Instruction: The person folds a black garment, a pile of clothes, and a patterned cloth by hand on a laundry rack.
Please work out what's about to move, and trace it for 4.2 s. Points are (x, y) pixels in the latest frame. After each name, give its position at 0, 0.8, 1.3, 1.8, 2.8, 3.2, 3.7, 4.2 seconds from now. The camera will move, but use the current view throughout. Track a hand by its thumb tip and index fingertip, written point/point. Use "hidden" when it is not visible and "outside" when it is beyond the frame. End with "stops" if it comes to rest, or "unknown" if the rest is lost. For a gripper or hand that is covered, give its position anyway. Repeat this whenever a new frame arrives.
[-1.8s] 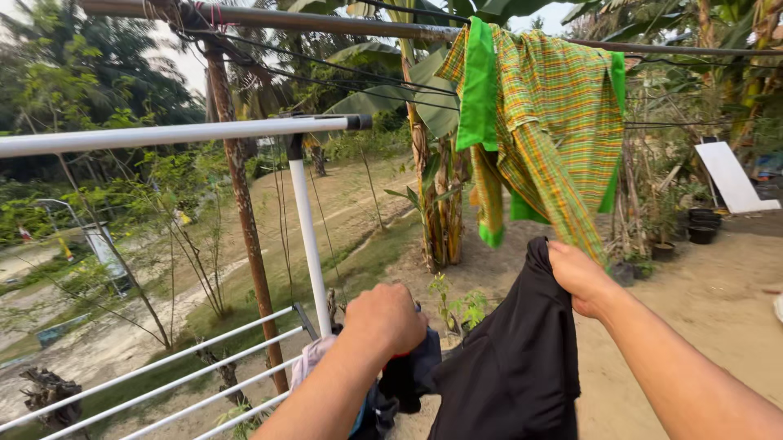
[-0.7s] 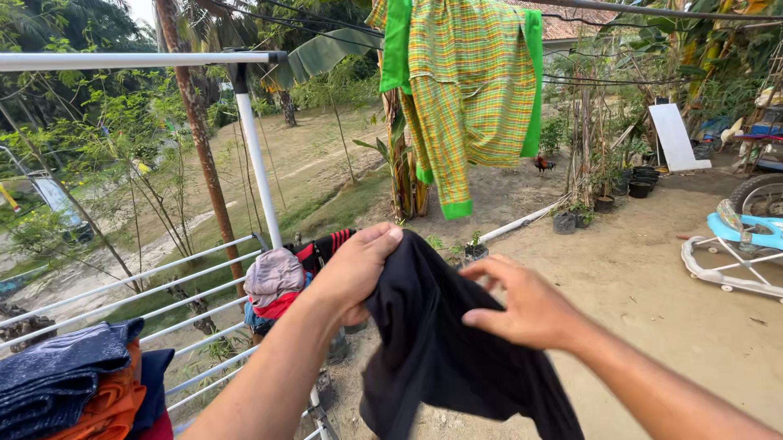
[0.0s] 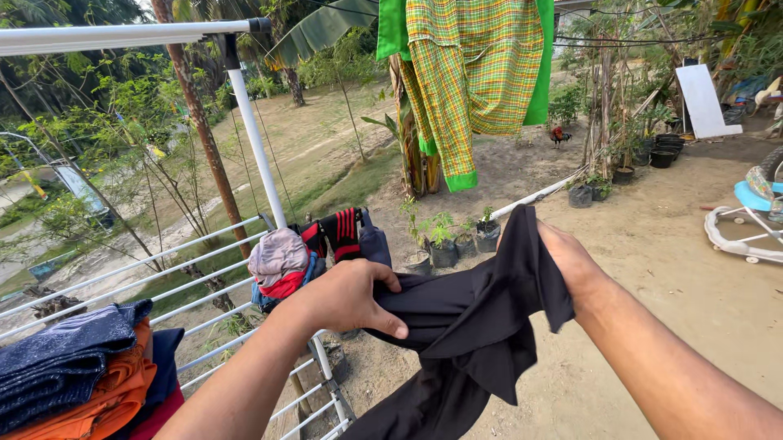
black garment: (471, 324) (455, 318) (453, 346) (435, 358) (441, 364) (416, 388) (388, 388) (369, 391)
left hand: (396, 327)/(389, 296) (422, 275)/(441, 299) (387, 255)/(414, 279) (371, 210)/(404, 226) (445, 327)/(429, 358) (401, 282)/(447, 302) (365, 284)/(412, 289) (327, 279)/(379, 289)
right hand: (525, 219)/(506, 236) (521, 222)/(497, 233) (547, 227)/(517, 239) (490, 392)/(466, 384) (439, 297)/(435, 302) (462, 330)/(460, 343) (435, 378)/(439, 389) (428, 381)/(413, 381)

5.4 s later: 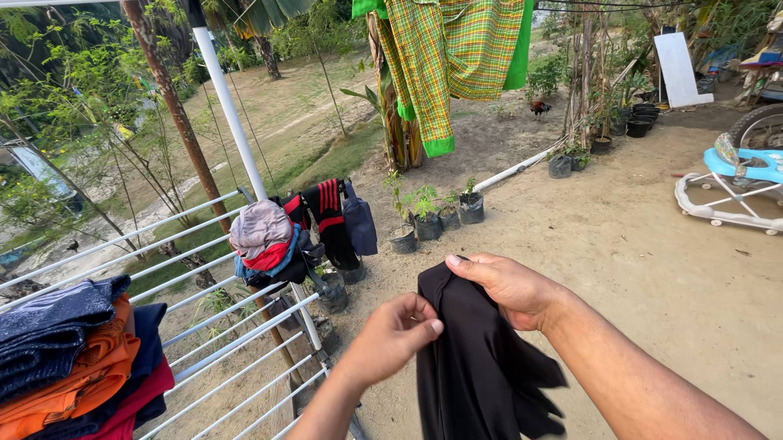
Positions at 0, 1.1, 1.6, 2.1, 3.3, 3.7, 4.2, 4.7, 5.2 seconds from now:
black garment: (477, 361) (434, 335) (383, 360) (362, 365) (441, 348) (452, 366) (451, 373) (426, 366) (415, 366)
left hand: (441, 324)/(435, 329) (430, 301)/(427, 321) (340, 264)/(378, 283) (293, 287)/(335, 294) (355, 327)/(351, 293) (354, 302)/(338, 272) (338, 315)/(341, 303) (331, 303)/(331, 297) (302, 329)/(305, 323)
right hand: (453, 259)/(440, 281) (520, 223)/(515, 205) (453, 378)/(441, 379) (456, 324)/(414, 330) (504, 324)/(494, 325) (548, 289)/(539, 301) (557, 291)/(547, 281) (531, 303)/(513, 282) (521, 311)/(522, 310)

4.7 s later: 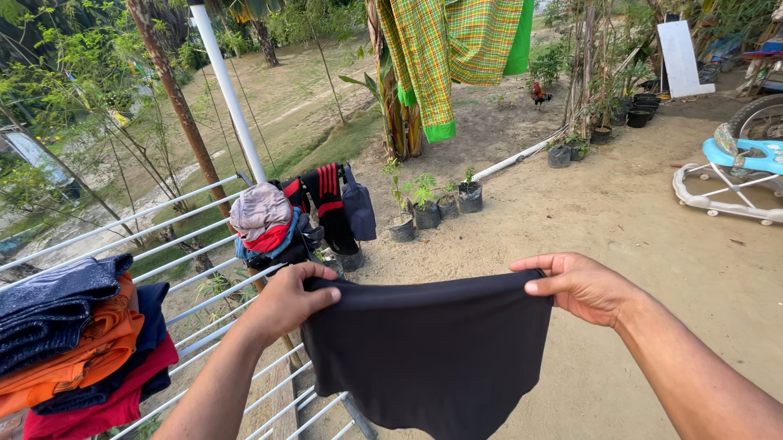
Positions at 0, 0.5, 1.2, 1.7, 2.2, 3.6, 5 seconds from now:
black garment: (426, 348) (414, 348) (404, 370) (430, 385) (423, 385) (441, 340) (454, 297)
left hand: (332, 287)/(333, 281) (304, 313)/(306, 307) (283, 281)/(284, 298) (359, 306)/(347, 279) (413, 323)/(408, 299) (369, 329)/(351, 319) (440, 358)/(414, 306)
right hand: (528, 288)/(511, 268) (518, 296)/(519, 295) (490, 344)/(498, 339) (472, 320)/(464, 315) (425, 326)/(427, 315) (474, 271)/(477, 277) (437, 273)/(426, 290)

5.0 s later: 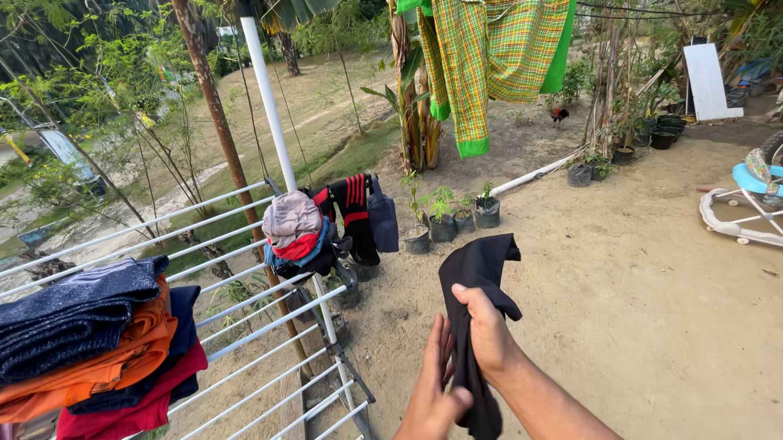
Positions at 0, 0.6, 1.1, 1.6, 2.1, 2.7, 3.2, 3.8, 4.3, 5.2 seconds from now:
black garment: (477, 312) (480, 315) (412, 349) (405, 364) (404, 365) (419, 349) (439, 361) (458, 295) (451, 352) (392, 351)
left hand: (461, 375)/(434, 318) (424, 341)/(448, 336) (391, 304)/(416, 304) (365, 310)/(393, 317) (361, 309)/(391, 317) (344, 280)/(389, 302) (397, 349)/(401, 333) (412, 321)/(404, 288) (406, 332)/(408, 302) (330, 335)/(371, 336)
right hand: (460, 286)/(448, 302) (459, 289)/(441, 306) (490, 354)/(496, 369) (475, 315)/(457, 322) (509, 315)/(491, 293) (488, 328)/(448, 336) (488, 347)/(465, 334) (487, 322)/(471, 287) (508, 302)/(486, 295) (412, 309)/(382, 327)

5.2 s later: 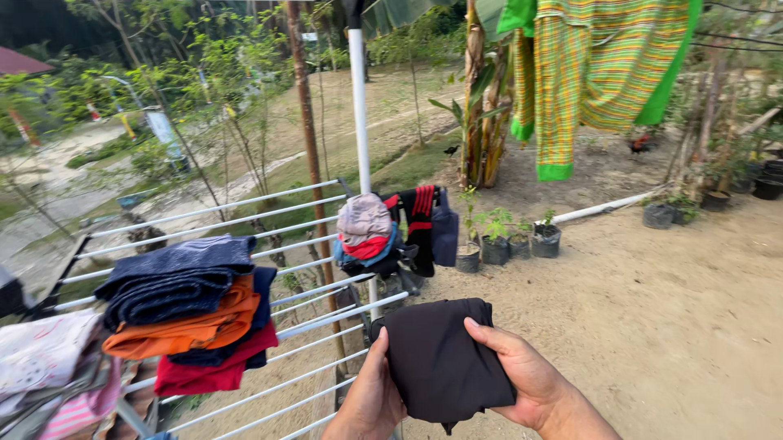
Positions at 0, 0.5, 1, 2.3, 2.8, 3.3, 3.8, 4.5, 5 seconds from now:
black garment: (443, 358) (357, 365) (349, 326) (368, 216) (369, 234) (368, 236) (369, 225) (364, 198) (354, 178)
small pile of lilac, red and blue clothes: (367, 233) (367, 233) (367, 233) (367, 233) (367, 233) (368, 242) (366, 232) (344, 204) (342, 193)
left hand: (385, 331)/(421, 340) (303, 345)/(342, 344) (311, 309)/(347, 310) (345, 204)/(342, 222) (354, 219)/(328, 251) (337, 216)/(344, 261) (335, 206)/(353, 245) (339, 200)/(345, 207) (322, 181)/(335, 192)
right hand: (471, 320)/(438, 332) (391, 312)/(360, 328) (396, 311)/(357, 305) (367, 200)/(364, 207) (379, 218)/(373, 243) (378, 224)/(374, 238) (379, 215)/(372, 227) (394, 173)/(371, 199) (400, 235)/(370, 265)

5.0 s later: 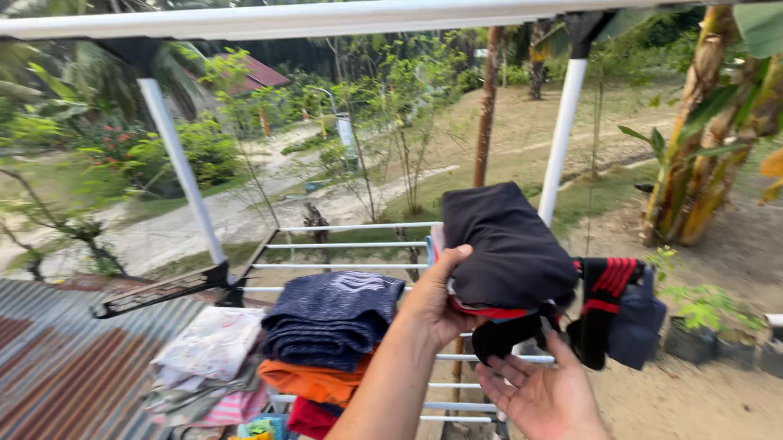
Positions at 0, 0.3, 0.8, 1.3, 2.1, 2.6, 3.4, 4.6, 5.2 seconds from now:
black garment: (504, 251) (512, 246) (445, 304) (518, 406) hidden hidden hidden hidden hidden
small pile of lilac, red and blue clothes: (489, 309) (479, 341) outside outside hidden hidden hidden hidden hidden
left hand: (464, 250)/(475, 258) (456, 250)/(477, 258) (381, 305)/(413, 305) (439, 400)/(471, 399) unknown
right hand: (549, 331)/(498, 354) (560, 271)/(524, 254) (521, 280)/(461, 286) (602, 393)/(551, 373) unknown

